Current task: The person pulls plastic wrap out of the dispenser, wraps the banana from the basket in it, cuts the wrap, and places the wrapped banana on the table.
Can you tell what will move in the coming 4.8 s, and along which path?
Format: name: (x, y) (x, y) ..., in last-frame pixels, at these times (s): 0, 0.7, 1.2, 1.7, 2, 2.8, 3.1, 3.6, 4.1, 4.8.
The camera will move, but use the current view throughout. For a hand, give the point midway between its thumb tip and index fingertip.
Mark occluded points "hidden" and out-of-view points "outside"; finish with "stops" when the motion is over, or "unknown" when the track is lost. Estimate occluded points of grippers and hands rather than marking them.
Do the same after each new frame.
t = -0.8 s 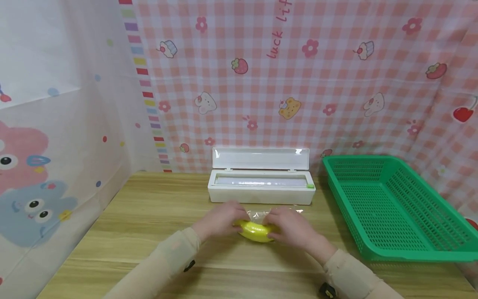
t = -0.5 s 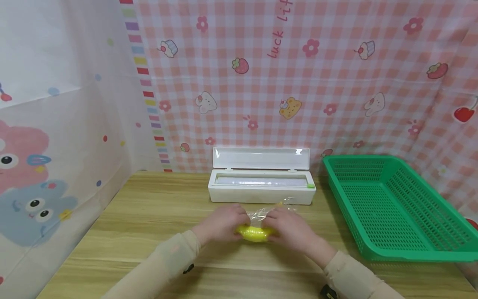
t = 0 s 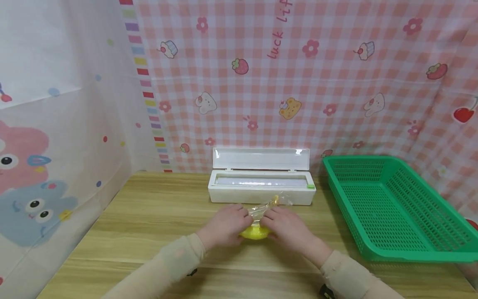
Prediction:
yellow bananas in clear plastic wrap: (256, 230) (261, 228) (266, 230) (267, 233) (267, 233) (267, 233) (267, 232) (267, 232) (267, 236) (262, 236)
left hand: (242, 227) (255, 230) (250, 219) (249, 211) (250, 204) (257, 200) (261, 201) (263, 204) (265, 206) (260, 203)
right hand: (263, 227) (267, 224) (269, 224) (272, 222) (276, 211) (271, 203) (269, 204) (268, 206) (267, 205) (265, 202)

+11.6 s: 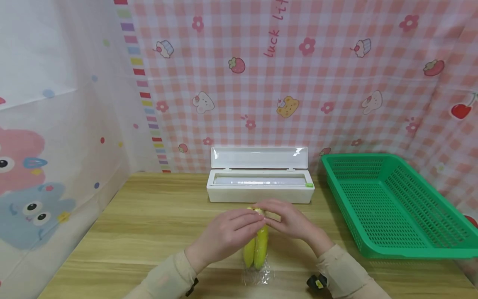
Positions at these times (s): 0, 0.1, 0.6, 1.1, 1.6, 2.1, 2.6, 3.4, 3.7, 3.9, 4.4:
yellow bananas in clear plastic wrap: (257, 241) (257, 241) (257, 241) (256, 240) (254, 239) (255, 228) (254, 214) (256, 202) (257, 197) stops
left hand: (260, 221) (260, 221) (254, 216) (252, 214) (251, 214) (248, 204) (243, 192) (238, 187) (238, 188) (238, 192) (237, 195)
right hand: (255, 212) (254, 212) (252, 213) (255, 209) (255, 209) (258, 206) (256, 208) (261, 204) (265, 201) (267, 201) (269, 200)

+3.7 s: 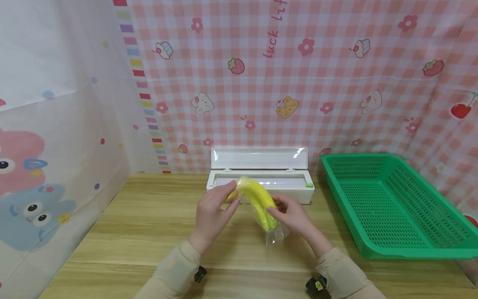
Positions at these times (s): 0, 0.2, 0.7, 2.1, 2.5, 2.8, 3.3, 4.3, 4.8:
yellow bananas in clear plastic wrap: (257, 198) (258, 196) (259, 195) (261, 207) (262, 207) (261, 206) (254, 206) (256, 216) (257, 218)
left hand: (237, 189) (238, 193) (237, 195) (254, 204) (256, 202) (255, 202) (251, 199) (252, 204) (253, 205)
right hand: (265, 202) (267, 201) (269, 201) (264, 206) (264, 206) (261, 205) (259, 209) (258, 214) (261, 210)

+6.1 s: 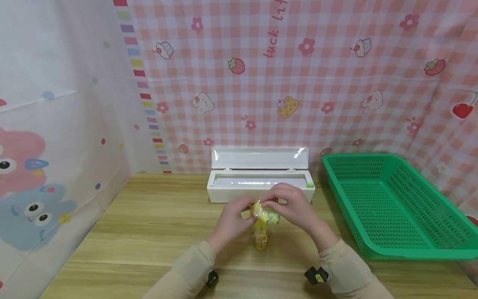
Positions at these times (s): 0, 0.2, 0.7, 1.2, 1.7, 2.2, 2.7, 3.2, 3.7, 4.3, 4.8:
right hand: (260, 201) (264, 196) (266, 205) (262, 214) (260, 213) (261, 212) (264, 208) (259, 212) (253, 217) (254, 216) (255, 212)

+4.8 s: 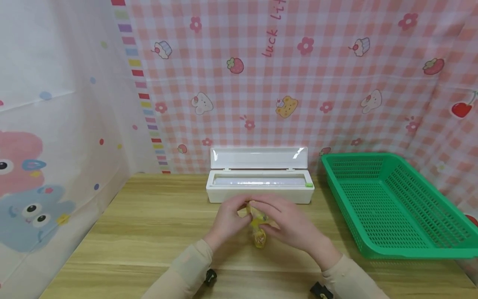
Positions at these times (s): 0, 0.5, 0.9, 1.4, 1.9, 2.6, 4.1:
yellow bananas in clear plastic wrap: (258, 222) (258, 212) (259, 208) (259, 204) (260, 201) (268, 188) (260, 211)
left hand: (253, 204) (248, 199) (247, 196) (246, 196) (246, 197) (240, 195) (238, 216)
right hand: (254, 212) (266, 200) (271, 198) (267, 204) (265, 209) (280, 199) (274, 215)

